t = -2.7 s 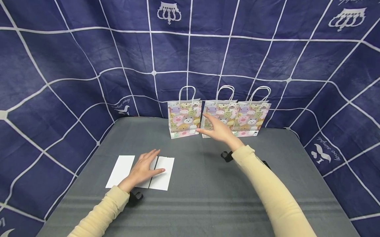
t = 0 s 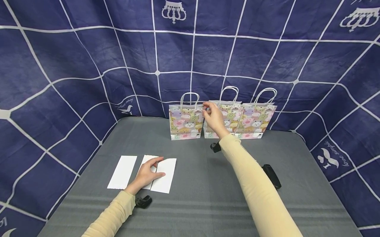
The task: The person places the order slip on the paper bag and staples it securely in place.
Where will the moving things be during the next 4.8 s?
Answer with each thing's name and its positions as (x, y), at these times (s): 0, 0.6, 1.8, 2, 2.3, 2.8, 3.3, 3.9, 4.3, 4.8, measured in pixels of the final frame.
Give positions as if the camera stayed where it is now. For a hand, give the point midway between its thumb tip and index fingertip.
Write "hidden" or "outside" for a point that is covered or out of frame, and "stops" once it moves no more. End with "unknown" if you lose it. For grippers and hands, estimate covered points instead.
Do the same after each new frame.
patterned paper gift bag: (186, 121) (186, 122) (187, 133) (188, 136) (190, 136) (194, 139) (195, 146) (199, 152) stops
white paper order slip: (164, 176) (164, 175) (164, 167) (166, 163) (173, 159) (184, 158) (192, 155) (197, 156) stops
left hand: (160, 168) (158, 165) (156, 157) (158, 155) (164, 152) (176, 150) (182, 149) (186, 150) (187, 153) (187, 154)
right hand: (202, 106) (200, 109) (202, 115) (203, 117) (205, 120) (211, 124) (212, 131) (217, 137) (218, 141) (219, 142)

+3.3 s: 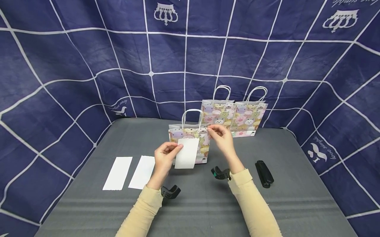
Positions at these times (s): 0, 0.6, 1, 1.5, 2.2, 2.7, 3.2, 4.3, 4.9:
patterned paper gift bag: (189, 144) (194, 150) (194, 152) (193, 152) (193, 153) (193, 153) (193, 155) (193, 163) (193, 165)
white paper order slip: (187, 153) (192, 154) (192, 157) (192, 156) (193, 157) (192, 154) (192, 154) (193, 160) (193, 162)
left hand: (177, 147) (181, 148) (182, 151) (182, 152) (185, 153) (175, 151) (176, 146) (182, 154) (182, 156)
right hand: (206, 129) (211, 135) (212, 139) (213, 140) (206, 144) (206, 145) (206, 146) (205, 146) (205, 150)

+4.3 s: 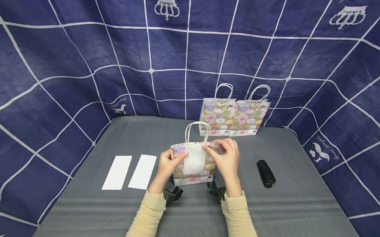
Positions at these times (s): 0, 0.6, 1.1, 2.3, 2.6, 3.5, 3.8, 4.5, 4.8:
right hand: (207, 146) (207, 150) (207, 152) (233, 146) (242, 148) (268, 155) (269, 158) (264, 163) (264, 165)

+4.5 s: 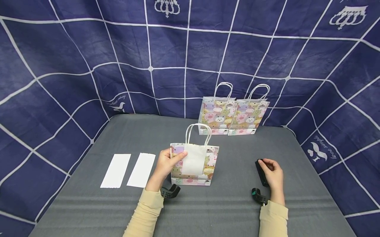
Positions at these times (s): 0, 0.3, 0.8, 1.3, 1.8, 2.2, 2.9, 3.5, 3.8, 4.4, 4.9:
black stapler: (263, 172) (263, 172) (263, 172) (262, 166) (257, 161) (248, 157) (242, 147) (238, 142) (232, 142) (214, 139) (205, 136)
right hand: (263, 162) (262, 164) (263, 165) (262, 159) (256, 153) (247, 151) (239, 139) (233, 134) (225, 136) (206, 132) (199, 128)

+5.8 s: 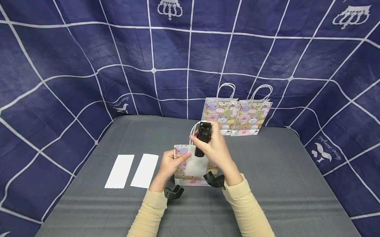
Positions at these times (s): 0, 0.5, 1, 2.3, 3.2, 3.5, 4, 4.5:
right hand: (194, 132) (195, 133) (194, 136) (197, 136) (204, 151) (200, 156) stops

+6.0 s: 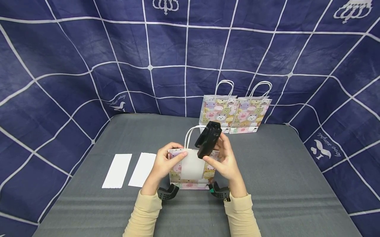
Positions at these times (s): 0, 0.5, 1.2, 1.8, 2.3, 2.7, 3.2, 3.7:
patterned paper gift bag: (192, 169) (193, 168) (193, 164) (194, 162) (192, 157) (189, 150) (184, 141) (171, 132)
white paper order slip: (192, 165) (193, 164) (193, 160) (194, 155) (193, 151) (190, 144) (185, 136) (172, 127)
black stapler: (208, 140) (212, 140) (222, 136) (226, 133) (228, 132) (231, 133) (227, 139) (223, 144)
left hand: (181, 153) (182, 153) (174, 154) (171, 152) (168, 149) (166, 144) (160, 136) (147, 126)
right hand: (208, 145) (210, 146) (222, 142) (229, 139) (232, 137) (236, 137) (230, 141) (226, 145)

